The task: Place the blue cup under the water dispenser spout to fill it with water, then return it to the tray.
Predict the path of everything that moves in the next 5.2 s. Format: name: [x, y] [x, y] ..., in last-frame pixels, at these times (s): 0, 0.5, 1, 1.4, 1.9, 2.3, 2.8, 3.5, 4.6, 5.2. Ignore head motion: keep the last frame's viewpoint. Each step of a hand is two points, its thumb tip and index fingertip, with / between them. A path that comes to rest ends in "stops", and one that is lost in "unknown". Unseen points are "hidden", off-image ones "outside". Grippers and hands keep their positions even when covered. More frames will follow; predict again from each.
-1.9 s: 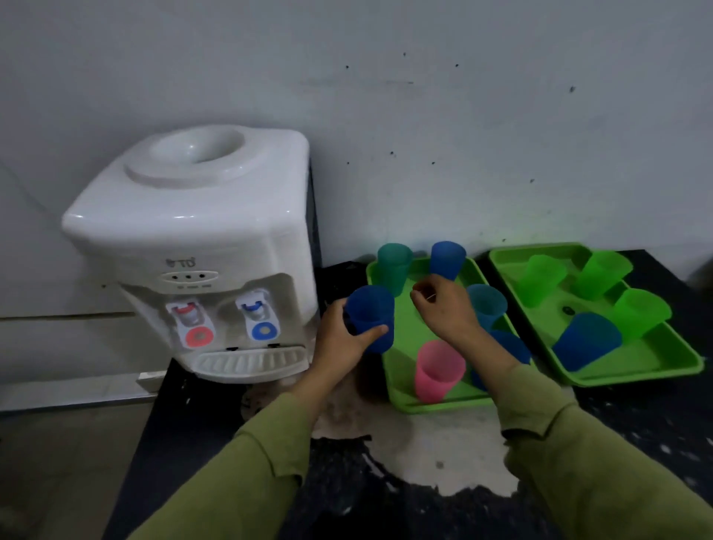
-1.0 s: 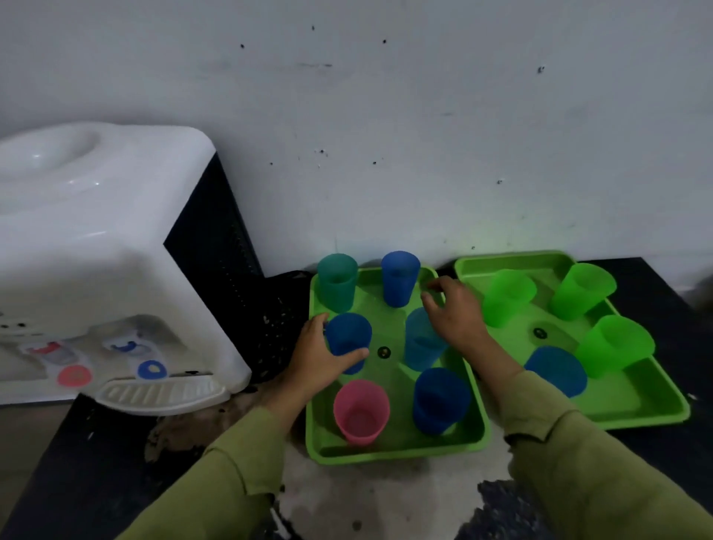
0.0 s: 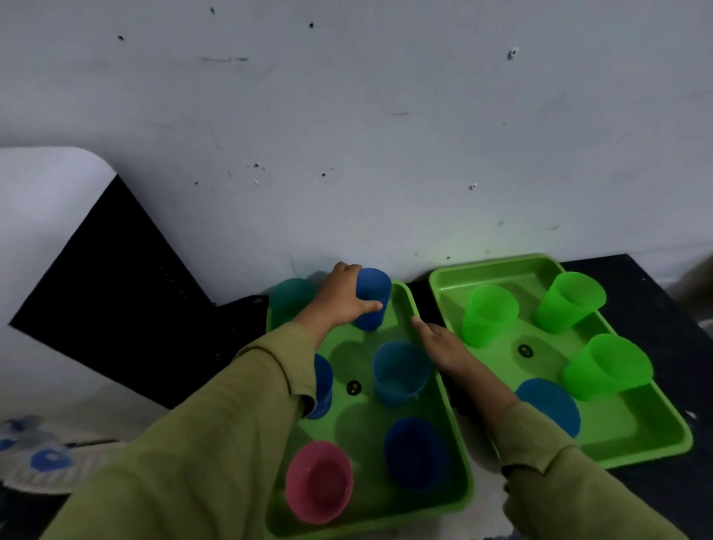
blue plastic cup: [372, 297] [344, 283] [172, 486] outside outside outside outside outside outside outside
left hand: [382, 304]/[361, 265] [359, 287]/[325, 240] [183, 517]/[149, 418] outside/[27, 516] outside outside outside outside outside outside
right hand: [415, 316]/[413, 331] [391, 309]/[403, 305] [237, 376]/[256, 353] [71, 448]/[122, 385] [32, 461]/[82, 396] [54, 504]/[110, 437] outside outside outside outside

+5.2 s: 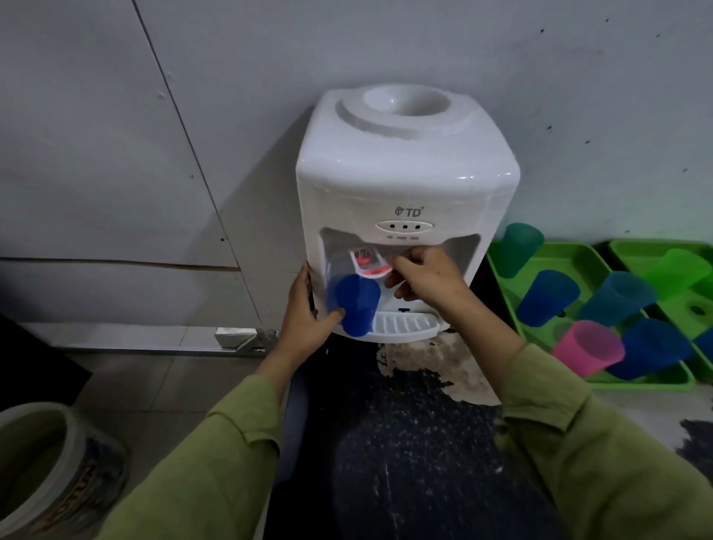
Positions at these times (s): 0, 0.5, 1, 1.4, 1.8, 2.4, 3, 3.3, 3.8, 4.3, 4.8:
blue plastic cup: [356, 304] [357, 303] [353, 307] [355, 310] [374, 340] [500, 324] [601, 229] [589, 245] [577, 259] [588, 256] [596, 254]
red dispenser tap lever: [374, 269] [375, 270] [363, 295] [363, 290] stops
left hand: [346, 309]/[308, 263] [357, 316]/[312, 266] [373, 322]/[346, 282] [368, 322]/[344, 286] [384, 359]/[364, 321] [521, 358]/[494, 305] [534, 319]/[512, 288] [520, 317]/[507, 291] [514, 312]/[502, 294] [535, 252]/[508, 223] [548, 241]/[514, 214]
right hand: [390, 257]/[387, 267] [391, 258]/[387, 268] [381, 290]/[380, 298] [378, 289]/[382, 293] [385, 367]/[389, 311] [510, 341]/[512, 287] [606, 234]/[625, 199] [595, 249]/[606, 217] [584, 269]/[597, 240] [595, 257]/[606, 222] [597, 254]/[604, 223]

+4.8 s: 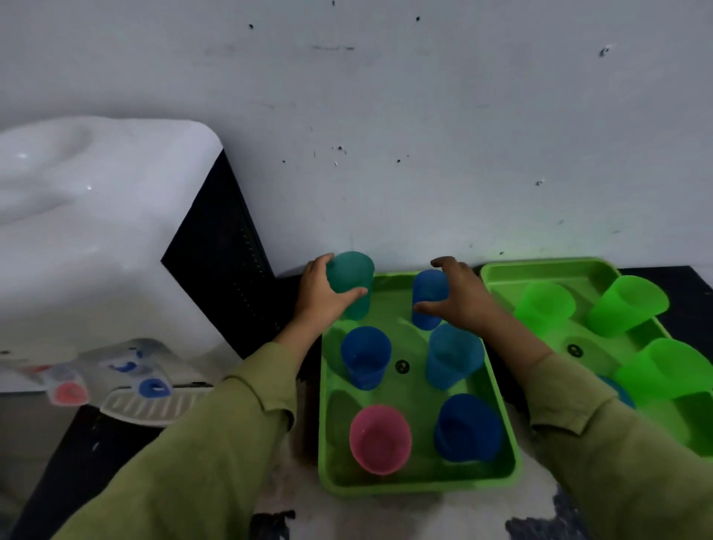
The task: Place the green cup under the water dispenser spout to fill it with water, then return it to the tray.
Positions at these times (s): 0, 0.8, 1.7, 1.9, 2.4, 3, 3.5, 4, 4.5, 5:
dark green plastic cup: [351, 283] [260, 393] [182, 423] [178, 405] [185, 395] [193, 396] [192, 394] [194, 388] stops
blue dispenser tap lever: [154, 387] [154, 387] [154, 387] [154, 387] [154, 387] [153, 396] [128, 408] [104, 398] [101, 399] [98, 400]
left hand: [364, 288]/[330, 254] [248, 436]/[227, 348] [86, 439]/[77, 409] [78, 438]/[71, 412] [102, 416]/[105, 395] [122, 389]/[128, 397] [94, 400]/[106, 412] [74, 390]/[73, 414] stops
right hand: [414, 307]/[432, 262] [232, 449]/[266, 354] [136, 453]/[187, 394] [131, 436]/[182, 381] [139, 438]/[188, 382] [152, 431]/[188, 380] [153, 432]/[189, 381] [155, 429]/[195, 375] stops

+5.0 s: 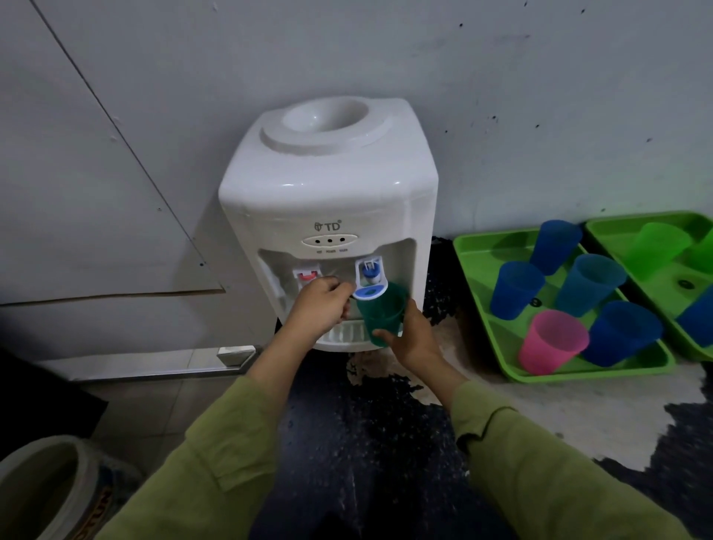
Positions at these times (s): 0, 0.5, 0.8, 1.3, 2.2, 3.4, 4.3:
dark green plastic cup: [383, 312] [383, 311] [383, 313] [385, 316] [399, 336] [496, 242] [506, 246]
blue dispenser tap lever: [370, 291] [372, 292] [374, 298] [378, 307] [377, 298] stops
left hand: [351, 282]/[358, 296] [353, 286]/[357, 299] [359, 289]/[363, 298] [363, 291]/[360, 304] [355, 322]/[358, 325] [494, 312]/[479, 303] [499, 343]/[495, 332]
right hand: [374, 332]/[394, 297] [375, 333]/[394, 296] [373, 333]/[393, 296] [372, 331]/[395, 300] [392, 357]/[410, 324] [506, 249]/[519, 224] [538, 246]/[550, 227]

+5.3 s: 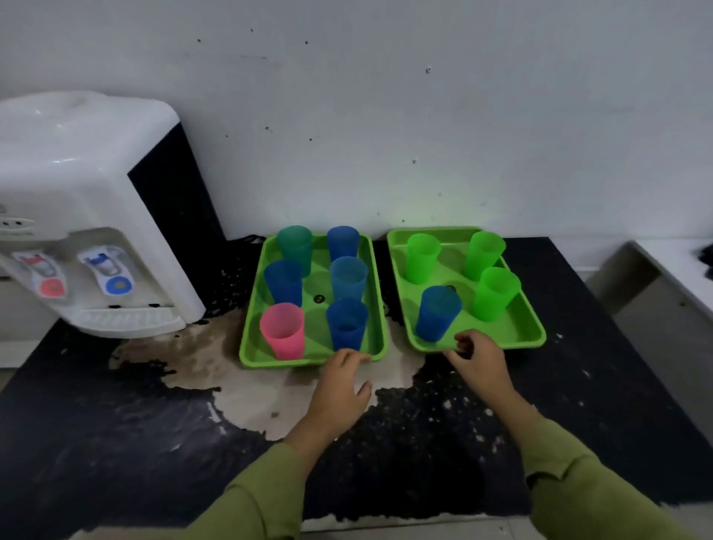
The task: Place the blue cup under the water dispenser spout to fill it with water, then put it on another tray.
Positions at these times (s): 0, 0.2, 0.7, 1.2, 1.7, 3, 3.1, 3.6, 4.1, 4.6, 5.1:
blue plastic cup: [437, 313] [437, 313] [436, 311] [386, 267] [231, 273] [79, 310] [82, 308] [84, 308] [83, 308] [81, 301] [83, 302]
red dispenser tap lever: [51, 287] [51, 287] [51, 287] [51, 287] [51, 287] [51, 287] [51, 287] [51, 287] [31, 292] [7, 267] [4, 267]
left hand: [371, 376]/[370, 351] [376, 373]/[364, 343] [376, 388]/[362, 350] [357, 309]/[337, 272] [217, 290]/[208, 255] [65, 318]/[54, 291] [67, 316]/[54, 289] [66, 320]/[56, 291] stops
right hand: [443, 353]/[456, 342] [438, 338]/[466, 309] [430, 316]/[453, 288] [373, 273]/[404, 238] [193, 276]/[235, 240] [93, 252]/[119, 218] [100, 260]/[129, 235] [50, 289]/[66, 286] [46, 287]/[35, 298] [19, 260]/[9, 277] [15, 257]/[13, 274]

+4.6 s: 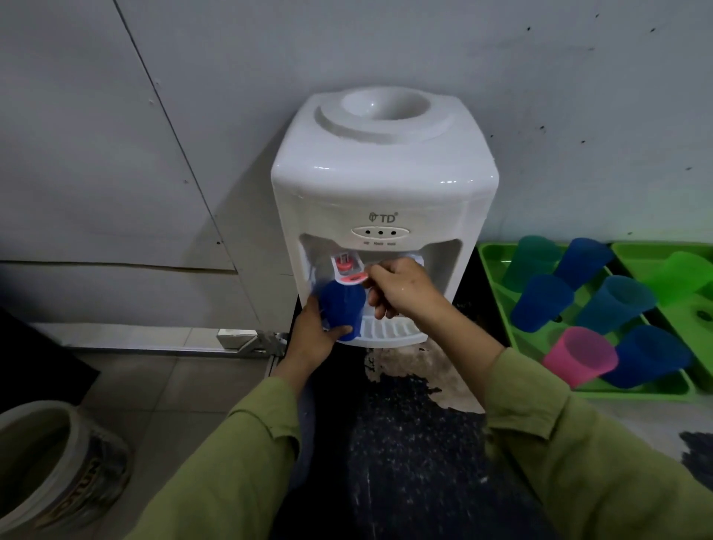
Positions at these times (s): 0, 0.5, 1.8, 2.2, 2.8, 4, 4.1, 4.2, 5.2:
blue plastic cup: [342, 307] [341, 308] [339, 312] [341, 313] [362, 332] outside outside outside outside
red dispenser tap lever: [352, 276] [352, 276] [355, 298] [348, 294] [350, 294] [350, 294] [350, 294] [350, 294] hidden
left hand: [350, 328]/[327, 290] [350, 329]/[327, 294] [349, 329]/[328, 295] [350, 329]/[329, 296] [378, 352]/[351, 322] outside/[696, 422] outside outside outside
right hand: [369, 270]/[362, 288] [370, 267]/[364, 284] [368, 292]/[374, 308] [361, 295]/[362, 305] [416, 360]/[416, 348] outside outside outside outside

